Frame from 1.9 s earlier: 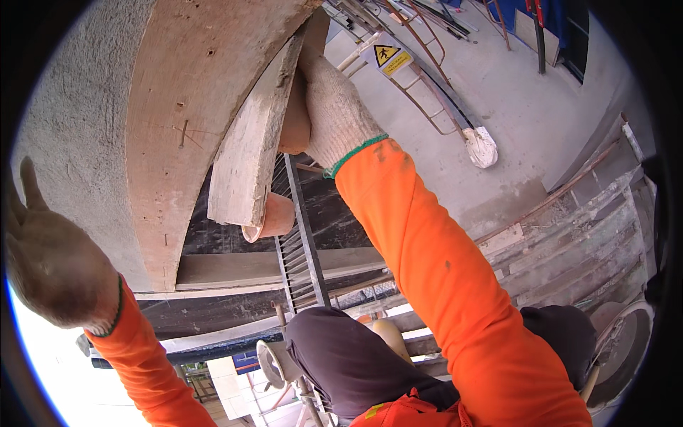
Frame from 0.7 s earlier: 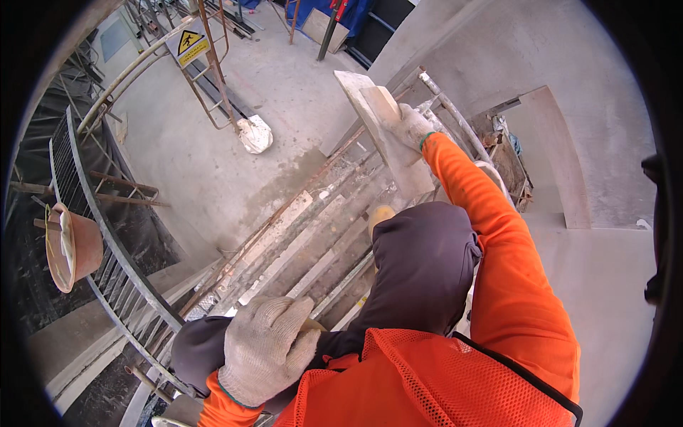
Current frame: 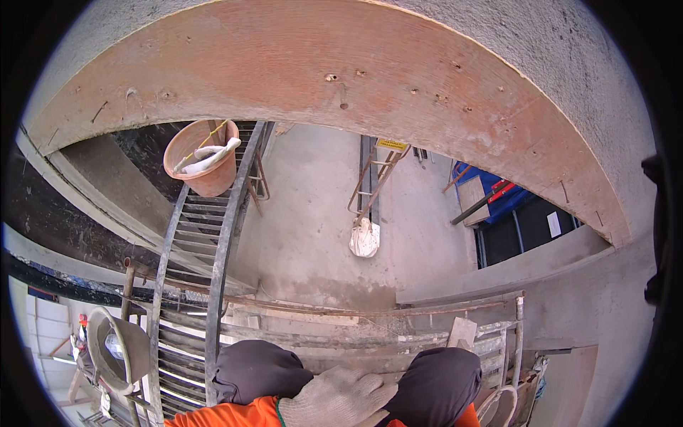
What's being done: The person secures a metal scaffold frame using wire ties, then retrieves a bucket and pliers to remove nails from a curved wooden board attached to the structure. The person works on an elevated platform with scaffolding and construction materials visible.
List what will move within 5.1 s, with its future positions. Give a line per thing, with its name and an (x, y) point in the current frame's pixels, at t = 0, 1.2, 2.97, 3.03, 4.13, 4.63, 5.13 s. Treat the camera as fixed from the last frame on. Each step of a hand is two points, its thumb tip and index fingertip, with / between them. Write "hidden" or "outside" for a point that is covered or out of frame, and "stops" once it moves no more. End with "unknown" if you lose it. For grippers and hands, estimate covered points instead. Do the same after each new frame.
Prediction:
left hand: (385, 414)/(396, 385) (389, 390)/(391, 362) (384, 389)/(382, 366) (385, 389)/(381, 367) (374, 399)/(371, 370) (376, 396)/(376, 369) (373, 408)/(375, 379)
right hand: (460, 360)/(475, 354) (385, 304)/(383, 287) (379, 294)/(373, 282) (379, 294)/(374, 282) (375, 295)/(368, 279) (375, 296)/(370, 281) (369, 297)/(365, 282)

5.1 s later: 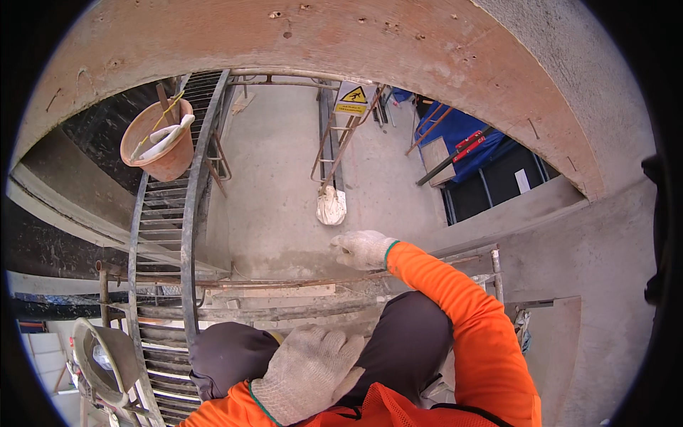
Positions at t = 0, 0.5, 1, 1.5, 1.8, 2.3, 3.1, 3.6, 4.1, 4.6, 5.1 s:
left hand: (362, 373)/(358, 341) (345, 410)/(358, 371) (346, 409)/(355, 374) (347, 401)/(358, 368) (348, 394)/(360, 355) (353, 380)/(363, 341) (357, 365)/(362, 333) (350, 366)/(354, 333) (351, 368)/(354, 336) (357, 365)/(359, 335) (360, 364)/(355, 333)
right hand: (341, 258)/(334, 244) (340, 258)/(337, 243) (341, 254)/(337, 239) (345, 251)/(341, 239) (352, 241)/(344, 239) (351, 237)/(362, 236) (358, 226)/(353, 221) (358, 226)/(353, 221) (358, 226)/(353, 221) (362, 229)/(355, 225) (368, 227)/(362, 221)

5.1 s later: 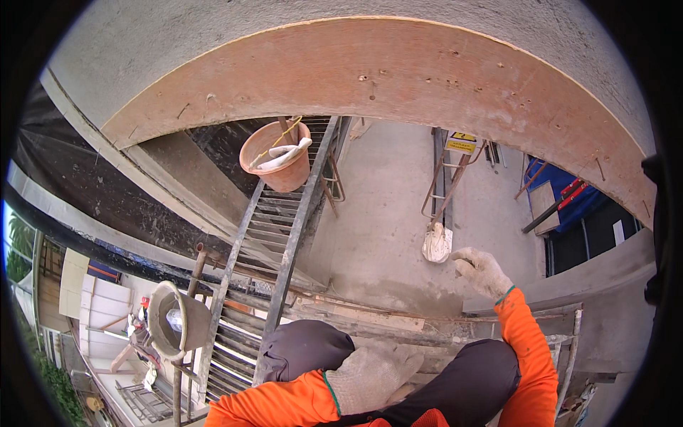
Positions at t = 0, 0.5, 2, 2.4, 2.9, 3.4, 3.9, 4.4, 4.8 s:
left hand: (410, 388)/(416, 358) (411, 389)/(415, 357) (407, 398)/(404, 389) (405, 397)/(401, 390) (405, 389)/(402, 382) (404, 381)/(411, 366) (414, 377)/(421, 355) (418, 370)/(416, 359) (419, 376)/(420, 358)
right hand: (458, 264)/(454, 258) (461, 263)/(458, 259) (452, 267)/(447, 261) (459, 270)/(456, 264) (459, 269)/(454, 265) (463, 268)/(457, 265) (462, 268)/(456, 265) (462, 267)/(458, 264) (460, 268)/(459, 271)

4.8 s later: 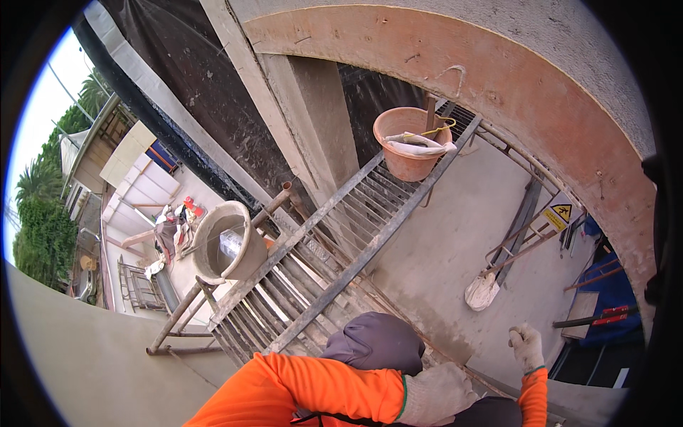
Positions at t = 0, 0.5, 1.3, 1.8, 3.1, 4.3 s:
orange plastic bucket with yellow handle: (412, 144) (412, 144) (412, 144) (410, 141) (390, 161) (390, 161)
white cloth bag: (418, 144) (418, 144) (418, 144) (418, 144) (383, 162) (380, 160)
left hand: (450, 413)/(460, 399) (426, 344)/(435, 314) (319, 264)/(300, 251) (324, 268)/(305, 256) stops
right hand: (513, 334)/(511, 336) (505, 341)/(507, 345) (479, 344)/(483, 337) (413, 170)/(413, 154) (409, 193)/(408, 183) (367, 222)/(364, 214)

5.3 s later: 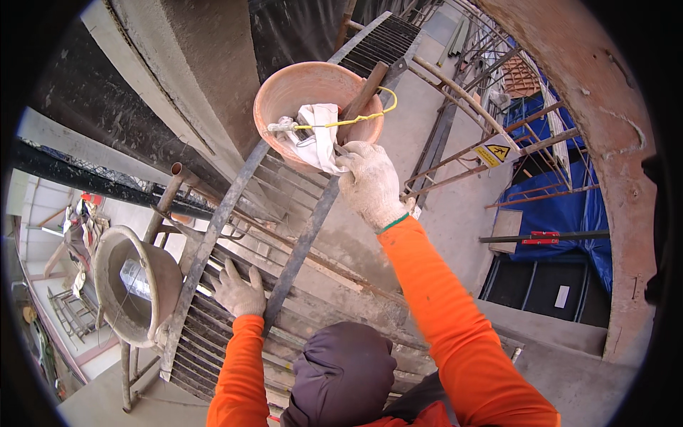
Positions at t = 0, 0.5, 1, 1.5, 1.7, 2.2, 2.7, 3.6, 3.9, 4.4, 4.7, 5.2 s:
pincer pliers with black and orange handles: hidden hidden hidden hidden hidden (361, 95) (309, 79) (376, 59) (367, 57) (348, 46) (330, 89) (404, 214)
right hand: (345, 176)/(339, 158) (337, 157)/(340, 152) (356, 123)/(358, 108) (352, 124)/(354, 120) (355, 135)/(363, 131) (375, 129)/(381, 121) (332, 114)/(339, 109) (366, 80)/(360, 86) (355, 77)/(361, 69) (331, 74)/(330, 77) (344, 121)/(354, 115) (417, 254)/(423, 244)

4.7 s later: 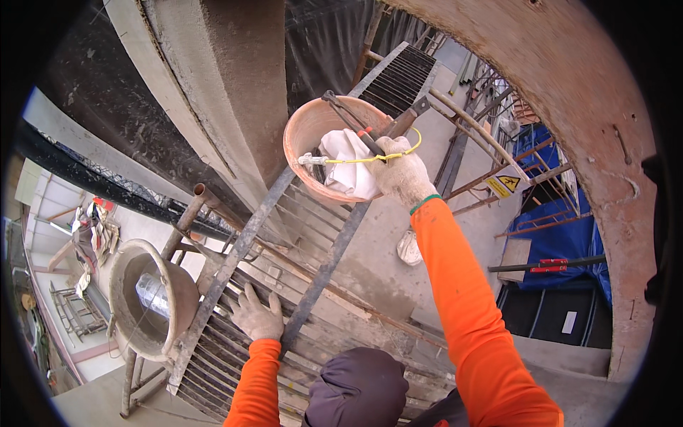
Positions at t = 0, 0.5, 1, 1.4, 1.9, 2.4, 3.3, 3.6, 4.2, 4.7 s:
pincer pliers with black and orange handles: (357, 126) (423, 248) (486, 360) (572, 377) (595, 374) (593, 376) (526, 321) (540, 299) (528, 283) (568, 310)
left hand: (272, 296)/(245, 285) (268, 293)/(243, 283) (302, 278)/(271, 254) (577, 290)/(632, 274) (591, 265)/(639, 250) (582, 328)/(590, 305) (360, 312)/(353, 266) (339, 312)/(348, 252) (287, 282)/(300, 245) (453, 108)/(490, 25)
right hand: (370, 159)/(379, 152) (434, 287)/(439, 277) (462, 401)/(464, 394) (551, 424)/(544, 390) (564, 416)/(577, 394) (559, 424)/(579, 381) (479, 406)/(465, 337) (479, 409)/(468, 304) (459, 416)/(454, 260) (521, 397)/(511, 344)

